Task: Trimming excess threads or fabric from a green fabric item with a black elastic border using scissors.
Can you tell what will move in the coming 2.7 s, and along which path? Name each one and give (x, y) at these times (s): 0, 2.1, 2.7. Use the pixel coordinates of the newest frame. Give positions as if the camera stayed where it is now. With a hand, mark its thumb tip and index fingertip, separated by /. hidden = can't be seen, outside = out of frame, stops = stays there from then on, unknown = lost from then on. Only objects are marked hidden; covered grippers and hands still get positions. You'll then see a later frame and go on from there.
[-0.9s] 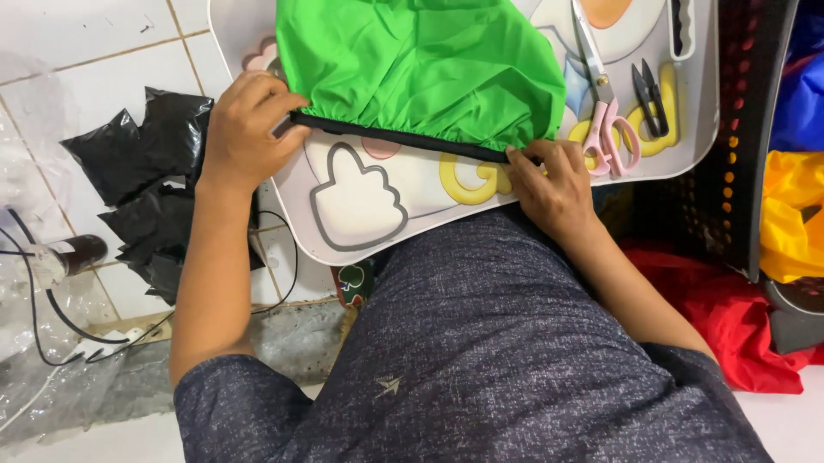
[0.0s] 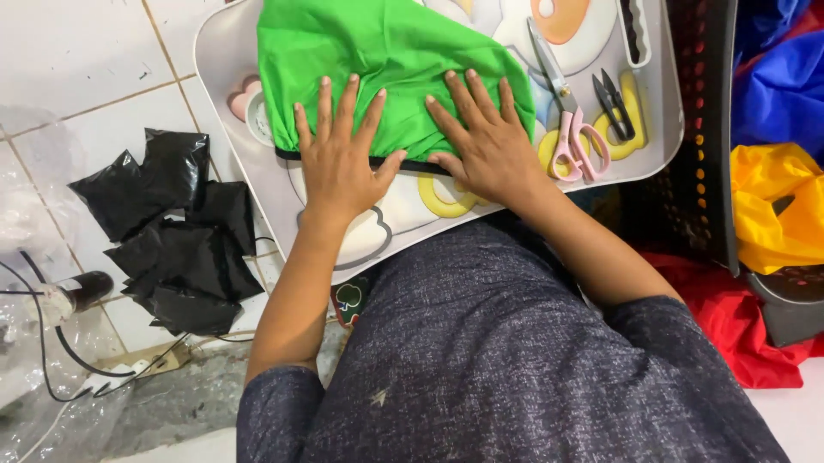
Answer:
green fabric cover with black elastic border: (390, 77) (395, 93) (382, 92)
left hand: (405, 150)/(384, 90) (420, 162)/(391, 114) (412, 155)/(379, 109)
right hand: (425, 158)/(425, 97) (343, 10)/(339, 14) (503, 105)/(490, 110)

